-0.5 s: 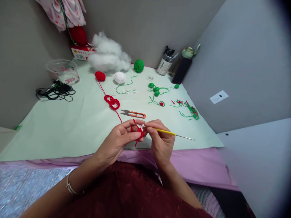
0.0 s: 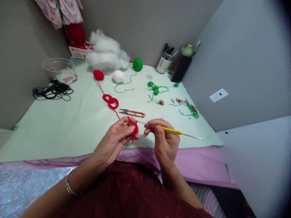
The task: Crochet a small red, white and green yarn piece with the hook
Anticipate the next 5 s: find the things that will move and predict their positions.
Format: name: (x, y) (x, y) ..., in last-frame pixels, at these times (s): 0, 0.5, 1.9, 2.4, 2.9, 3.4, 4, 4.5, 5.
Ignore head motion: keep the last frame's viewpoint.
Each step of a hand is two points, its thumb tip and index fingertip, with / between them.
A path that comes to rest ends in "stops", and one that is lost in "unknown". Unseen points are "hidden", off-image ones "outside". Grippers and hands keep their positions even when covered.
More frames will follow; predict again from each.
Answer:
yellow-handled crochet hook: (167, 130) (169, 133) (170, 139) (171, 138) (175, 137) (176, 138) (173, 139) stops
left hand: (137, 125)/(136, 123) (136, 126)/(135, 125) (138, 128)/(138, 127) (141, 128)/(140, 125) (138, 126)/(136, 127) stops
right hand: (155, 124)/(148, 123) (155, 128)/(147, 128) (153, 132)/(144, 132) (153, 130)/(147, 129) (159, 132)/(151, 131) (161, 131)/(153, 131) (157, 133)/(149, 133) stops

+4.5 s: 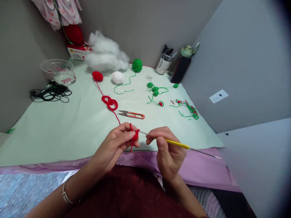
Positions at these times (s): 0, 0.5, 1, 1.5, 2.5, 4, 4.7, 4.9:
yellow-handled crochet hook: (174, 143) (175, 143) (167, 141) (171, 148) (174, 139) (170, 141) (171, 144) (165, 142)
small red crochet piece: (135, 135) (136, 136) (139, 139) (141, 137) (138, 135) (139, 136) (141, 136) (142, 137)
left hand: (138, 131)/(137, 131) (138, 131)/(136, 131) (142, 134)/(138, 134) (145, 134)/(144, 121) (142, 131)/(139, 130) (143, 133)/(141, 129) (143, 135)/(143, 126) (142, 135)/(141, 117)
right hand: (158, 137)/(149, 136) (156, 137)/(149, 137) (149, 136)/(142, 137) (153, 137)/(147, 134) (160, 134)/(152, 134) (154, 134)/(147, 134) (153, 136)/(146, 134) (146, 135)/(142, 133)

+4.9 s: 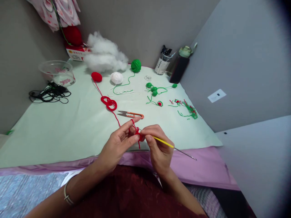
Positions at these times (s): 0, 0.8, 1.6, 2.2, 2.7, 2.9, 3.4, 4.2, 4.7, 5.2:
yellow-handled crochet hook: (163, 142) (157, 138) (157, 135) (153, 135) (156, 133) (157, 130) (162, 116) (132, 120) (126, 108) (120, 104)
small red crochet piece: (141, 137) (140, 132) (140, 130) (139, 128) (139, 126) (141, 122) (145, 110) (129, 101) (122, 97) (121, 99)
loose coiled red yarn: (109, 104) (109, 104) (109, 104) (109, 104) (109, 104) (109, 104) (113, 111) (101, 101) stops
left hand: (141, 134)/(140, 117) (141, 135)/(139, 115) (137, 131)/(136, 114) (137, 127)/(134, 113) (133, 118)/(134, 108) (137, 120)/(138, 105) (125, 98)/(127, 90) (128, 89)/(124, 93) (125, 90)/(123, 98) (122, 91)/(119, 98)
right hand: (145, 134)/(140, 133) (140, 134)/(143, 133) (141, 131)/(144, 130) (135, 133)/(140, 130) (135, 130)/(142, 129) (137, 128)/(144, 126) (142, 112)/(148, 114) (124, 103)/(124, 107) (125, 104)/(118, 98) (125, 101)/(125, 100)

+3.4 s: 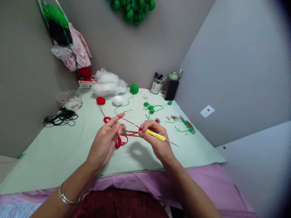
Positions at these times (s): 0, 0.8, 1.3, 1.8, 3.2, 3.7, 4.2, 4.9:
yellow-handled crochet hook: (156, 134) (131, 138) (126, 127) (121, 124) (126, 135) (129, 136) (132, 135) (132, 133)
small red crochet piece: (140, 130) (127, 121) (122, 118) (121, 119) (125, 124) (126, 126) stops
loose coiled red yarn: (114, 130) (103, 121) stops
left hand: (124, 121)/(125, 114) (126, 112)/(123, 115) (125, 112)/(123, 118) (122, 113)/(120, 118) (127, 124)/(125, 126) (127, 125)/(124, 125) (129, 125)/(126, 124) (128, 124)/(126, 126)
right hand: (138, 132)/(144, 133) (124, 123)/(124, 126) (124, 124)/(118, 119) (125, 121)/(125, 119) (126, 126)/(124, 129) (127, 122)/(127, 125) (124, 122)/(129, 123) (126, 125)/(127, 125)

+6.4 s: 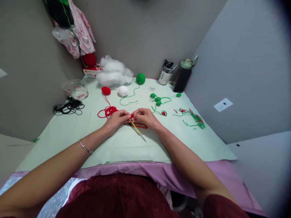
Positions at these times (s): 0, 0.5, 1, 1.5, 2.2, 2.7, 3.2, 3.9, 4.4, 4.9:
small red crochet piece: (132, 116) (132, 116) (132, 116) (131, 116) (131, 118) (132, 117) (130, 117) (130, 119) (128, 120) (124, 116)
left hand: (134, 116)/(130, 117) (134, 116)/(129, 116) (134, 117)/(129, 117) (133, 117)/(129, 117) (133, 115)/(129, 114) (135, 116)/(130, 116) (132, 116)/(129, 115) (133, 117)/(131, 117) (131, 118)/(128, 118) (129, 113)/(126, 114)
right hand: (133, 116)/(134, 117) (131, 113)/(133, 116) (133, 113)/(135, 115) (133, 115)/(134, 117) (132, 117)/(133, 118) (131, 118)/(133, 119) (133, 118)/(133, 118) (133, 116)/(134, 118) (140, 111)/(138, 113) (146, 124)/(143, 126)

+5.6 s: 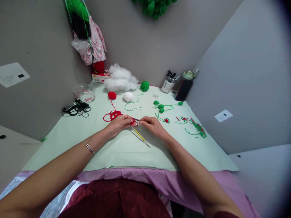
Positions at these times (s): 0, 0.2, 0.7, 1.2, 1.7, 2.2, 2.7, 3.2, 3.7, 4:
yellow-handled crochet hook: (139, 135) (139, 135) (141, 140) (163, 132) (164, 149) (162, 143) (196, 143) (209, 147) (174, 149) (174, 149)
small red crochet piece: (132, 122) (132, 122) (133, 123) (147, 131) (149, 136) (148, 138) (188, 137) (200, 138) (156, 141) (157, 141)
orange thread snips: (141, 122) (148, 116) stops
loose coiled red yarn: (114, 116) (114, 116) (114, 116) (114, 116) (114, 116) (114, 116) (118, 121) (91, 115) (106, 119) (106, 119)
left hand: (136, 120)/(132, 121) (135, 119)/(133, 120) (137, 121)/(135, 120) (149, 132)/(146, 133) (151, 137)/(147, 138) (150, 139)/(148, 140) (122, 123)/(121, 124) (95, 119)/(94, 111) (143, 119)/(151, 126) (153, 133)/(156, 139)
right hand: (139, 121)/(139, 125) (145, 120)/(144, 118) (137, 133)/(132, 134) (149, 129)/(147, 127) (151, 140)/(150, 140) (148, 140)/(151, 136) (187, 138)/(191, 137) (199, 139)/(204, 138) (156, 143)/(160, 142) (157, 142)/(161, 142)

